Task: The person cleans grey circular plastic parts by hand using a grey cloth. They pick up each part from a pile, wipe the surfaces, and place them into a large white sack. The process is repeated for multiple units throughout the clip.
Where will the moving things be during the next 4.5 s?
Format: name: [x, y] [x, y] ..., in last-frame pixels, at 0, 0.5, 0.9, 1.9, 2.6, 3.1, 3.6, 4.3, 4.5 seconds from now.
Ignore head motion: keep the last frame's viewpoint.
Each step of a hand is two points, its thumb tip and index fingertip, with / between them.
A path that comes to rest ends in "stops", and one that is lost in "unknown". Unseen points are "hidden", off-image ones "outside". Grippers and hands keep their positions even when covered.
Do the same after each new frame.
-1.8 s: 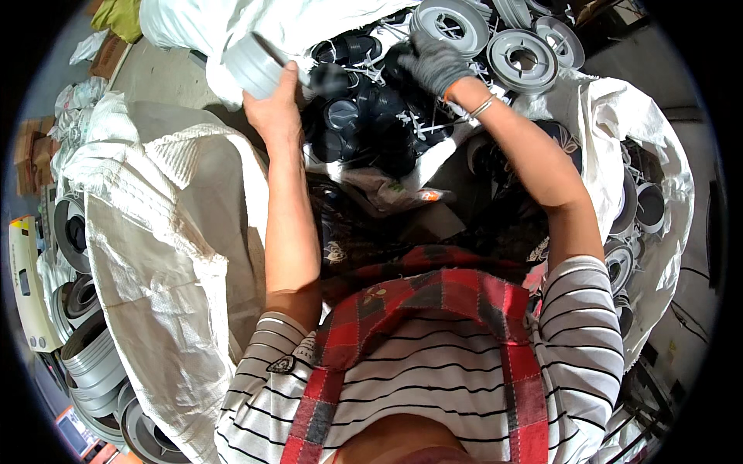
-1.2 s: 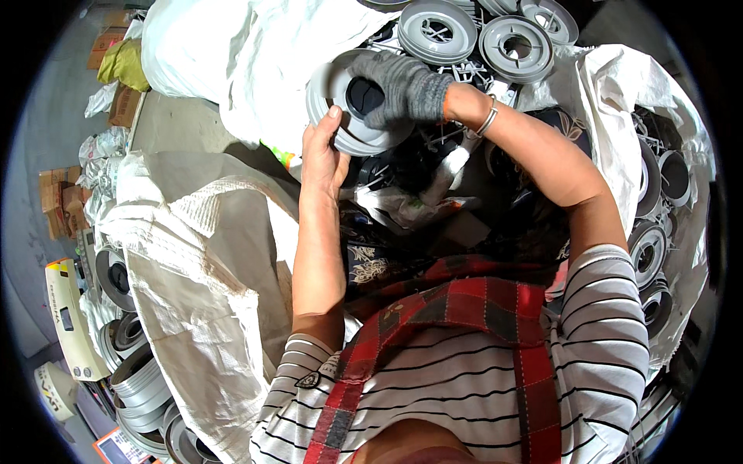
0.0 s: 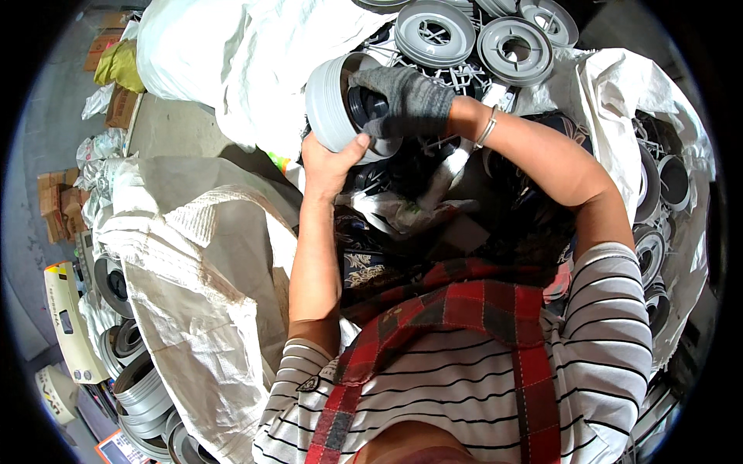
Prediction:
grey round plastic part: [348, 107] [352, 121] [339, 95] [272, 120] stops
grey round plastic part: [434, 34] [434, 34] [434, 34] [324, 93] [341, 98] [340, 89] [358, 77] [287, 99] [277, 101]
grey round plastic part: [381, 3] [381, 3] [381, 3] [381, 3] [381, 3] [381, 3] [381, 3] outside [366, 29]
black plastic cap: [365, 106] [362, 120] [368, 95] hidden [293, 114] [293, 114] [293, 114] hidden hidden
black plastic cap: hidden hidden hidden hidden [351, 89] [362, 87] [328, 92] [285, 100] [282, 98]
left hand: [367, 135]/[352, 119] [341, 135]/[348, 111] [373, 138]/[363, 116] [328, 101]/[326, 92] [324, 108]/[337, 98] [357, 123]/[347, 102] [367, 141]/[343, 86] [327, 113]/[301, 93] [302, 104]/[293, 91]
right hand: [375, 126]/[355, 82] [381, 125]/[354, 112] [373, 127]/[359, 79] [394, 65]/[401, 52] [352, 107]/[341, 64] [355, 102]/[348, 72] [370, 84]/[356, 80] [391, 18]/outside outside

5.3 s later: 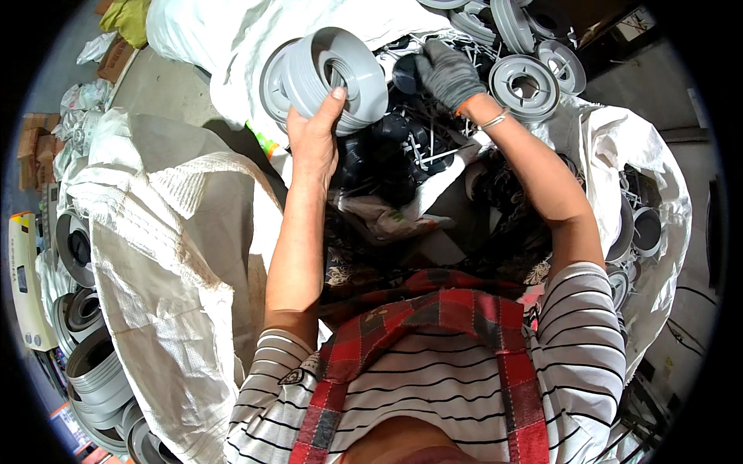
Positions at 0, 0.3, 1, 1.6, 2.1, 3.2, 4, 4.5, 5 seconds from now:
grey round plastic part: [336, 80] [375, 90] [369, 79] [394, 73] [374, 61] [384, 100] [398, 53] [320, 30] [307, 38]
grey round plastic part: [524, 88] [524, 88] [524, 88] [524, 88] [524, 88] [524, 88] [524, 88] [525, 82] [417, 75]
black plastic cap: [407, 73] [377, 87] [386, 80] [388, 74] [389, 68] [389, 106] [372, 47] [314, 24] [309, 29]
left hand: [338, 91]/[328, 78] [344, 92]/[358, 81] [369, 112]/[367, 99] [387, 143]/[375, 85] [382, 120]/[375, 93] [365, 107]/[368, 90] [374, 107]/[384, 65] [344, 65]/[323, 38] [364, 76]/[385, 70]
right hand: [421, 59]/[425, 52] [377, 90]/[379, 69] [384, 97]/[377, 63] [396, 88]/[382, 75] [391, 66]/[387, 51] [399, 117]/[382, 86] [420, 60]/[409, 38] [503, 99]/[509, 85] [461, 53]/[454, 27]

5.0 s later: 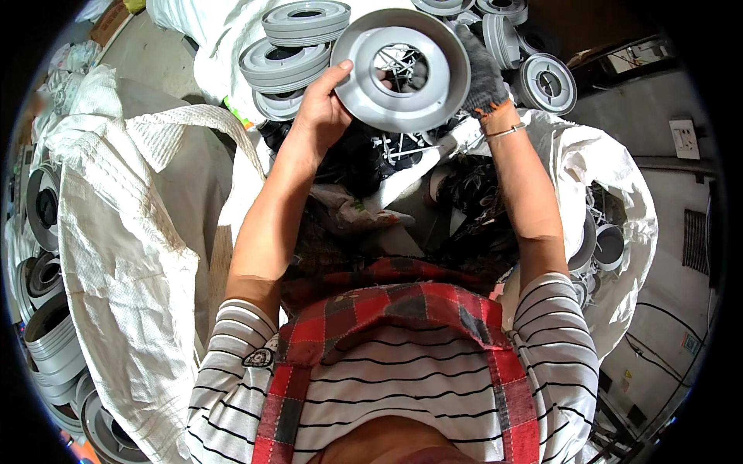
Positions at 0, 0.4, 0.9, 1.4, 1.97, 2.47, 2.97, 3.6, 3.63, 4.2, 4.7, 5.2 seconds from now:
grey round plastic part: [401, 70] [374, 66] [350, 70] [378, 75] [385, 74] [374, 18] outside stops
grey round plastic part: [500, 41] [500, 41] [500, 41] [500, 41] [500, 41] [500, 41] [495, 35] [339, 50] [341, 51] [376, 62] [390, 53] [279, 12]
black plastic cap: hidden hidden hidden [387, 74] [391, 74] [350, 13] hidden hidden hidden hidden hidden hidden
black plastic cap: hidden hidden hidden hidden hidden hidden hidden hidden hidden [398, 62] [421, 56] [275, 11]
left hand: [348, 65]/[369, 62] [345, 65]/[354, 62] [357, 70]/[349, 62] [352, 66]/[363, 66] [367, 74]/[371, 72] [348, 71]/[358, 27] [370, 54]/[358, 38] [346, 65]/[357, 53] [351, 62]/[360, 54] [372, 61]/[386, 56] [403, 93]/[394, 70] [289, 59]/[287, 20]
right hand: [445, 57]/[443, 32] [448, 112]/[451, 109] [433, 80]/[444, 70] [380, 83]/[395, 46] [379, 87]/[392, 52] [412, 51]/[405, 44] [473, 46]/[484, 46] [456, 102]/[459, 102] [451, 99]/[455, 98] [390, 89]/[399, 36] [394, 75]/[399, 45] [445, 4]/[450, 5]

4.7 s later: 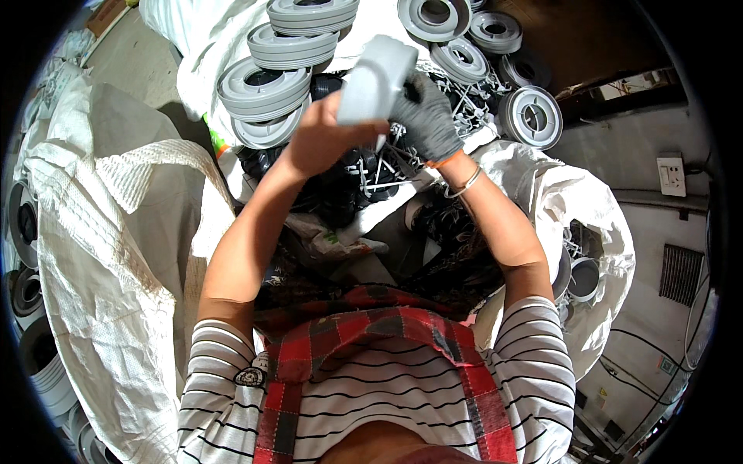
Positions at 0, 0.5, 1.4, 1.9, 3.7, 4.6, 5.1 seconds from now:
grey round plastic part: [376, 88] [264, 32] [248, 53] stops
grey round plastic part: [433, 14] [433, 14] [351, 82] [345, 96] [415, 96] [255, 24] [249, 31]
grey round plastic part: [459, 59] [459, 59] [459, 59] [459, 59] hidden [463, 48] [352, 96]
black plastic cap: [409, 92] [261, 30] [242, 34] [242, 34] [242, 34] hidden hidden
black plastic cap: hidden hidden [413, 109] [401, 87] [414, 91] hidden hidden
left hand: [386, 133]/[379, 105] [271, 84]/[272, 41] [345, 93]/[359, 85] [341, 87]/[356, 90] [370, 128]/[400, 108] [263, 30]/[237, 2] [330, 107]/[360, 105]
right hand: [378, 110]/[387, 76] [440, 30]/[445, 30] [421, 100]/[429, 98] [413, 74]/[413, 69] [421, 86]/[393, 76] [455, 61]/[468, 51] [416, 97]/[418, 100]

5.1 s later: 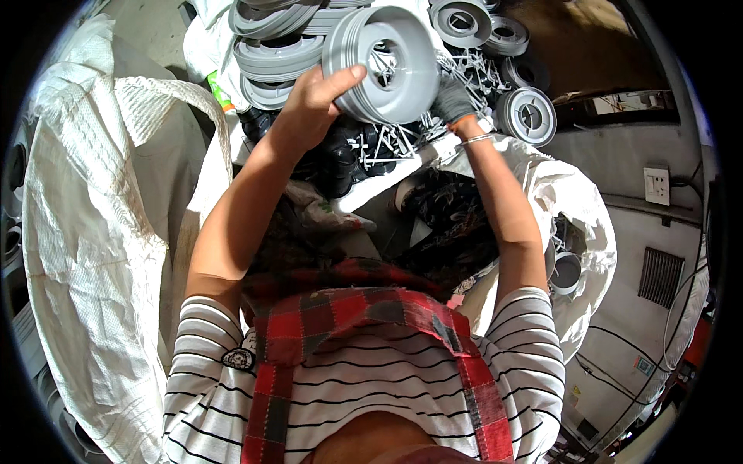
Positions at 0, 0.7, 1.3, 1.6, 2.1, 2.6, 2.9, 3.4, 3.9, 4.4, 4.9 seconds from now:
grey round plastic part: [382, 65] [345, 71] [386, 92] [393, 71] [419, 84] [361, 115] [350, 129] stops
grey round plastic part: [527, 116] [527, 116] [527, 116] [527, 116] [527, 116] [526, 118] [486, 63] [309, 55] [314, 59] [377, 87] [395, 83]
black plastic cap: hidden [396, 61] [395, 101] [417, 84] [404, 82] [361, 117] [356, 121] [356, 121] [356, 121] hidden hidden
black plastic cap: hidden hidden hidden hidden hidden hidden hidden hidden [397, 39] [397, 69] [404, 89]
left hand: [360, 71]/[387, 75] [367, 76]/[356, 65] [381, 82]/[385, 90] [400, 110]/[388, 88] [389, 142]/[409, 80] [357, 158]/[364, 127] [355, 87]/[352, 95] [316, 56]/[329, 52] [355, 67]/[339, 47] [375, 82]/[383, 88] [377, 80]/[382, 88]
right hand: [424, 83]/[425, 87] [399, 85]/[405, 82] [392, 128]/[393, 76] [388, 97]/[406, 65] [404, 92]/[397, 71] [501, 105]/[520, 109] [474, 65]/[486, 64] [371, 65]/[378, 64] [400, 54]/[413, 46] [387, 102]/[402, 71] [394, 111]/[406, 64]

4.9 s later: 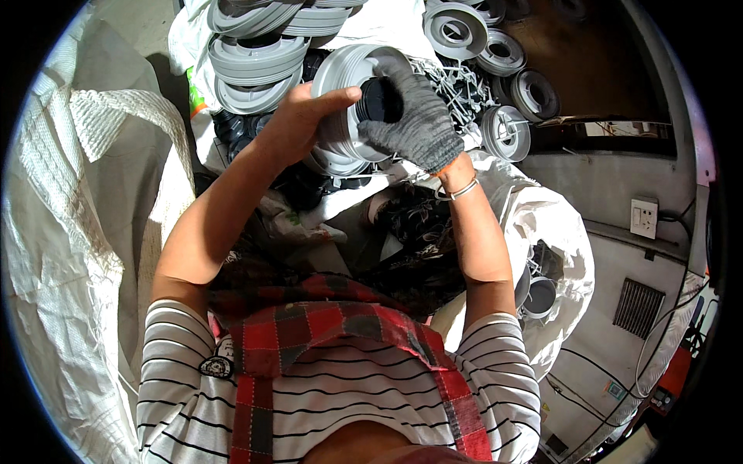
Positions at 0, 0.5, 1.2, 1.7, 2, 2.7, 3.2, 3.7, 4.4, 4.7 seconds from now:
grey round plastic part: [360, 102] [381, 88] [363, 101] [361, 129] stops
grey round plastic part: [505, 132] [505, 132] [505, 132] [485, 76] [342, 41] [367, 33] [341, 72] [371, 94] [406, 85] [386, 83]
black plastic cap: [380, 102] [372, 102] [362, 102] [369, 119] [369, 119] [369, 119] hidden hidden hidden hidden
black plastic cap: hidden hidden hidden hidden hidden hidden [377, 70] [395, 96] [402, 75] [403, 78]
left hand: [351, 90]/[358, 98] [384, 144]/[376, 91] [344, 149]/[372, 117] [368, 138]/[367, 104] [375, 60]/[363, 51] [390, 90]/[359, 50] [350, 76]/[357, 80] [376, 93]/[377, 94] [358, 136]/[394, 87] [365, 142]/[387, 89]
right hand: [370, 123]/[388, 72] [390, 90]/[387, 76] [445, 84]/[454, 77] [472, 87]/[474, 90] [370, 102]/[373, 84] [435, 105]/[447, 102] [372, 89]/[383, 61] [375, 123]/[396, 69] [423, 86]/[417, 61] [405, 97]/[401, 71]

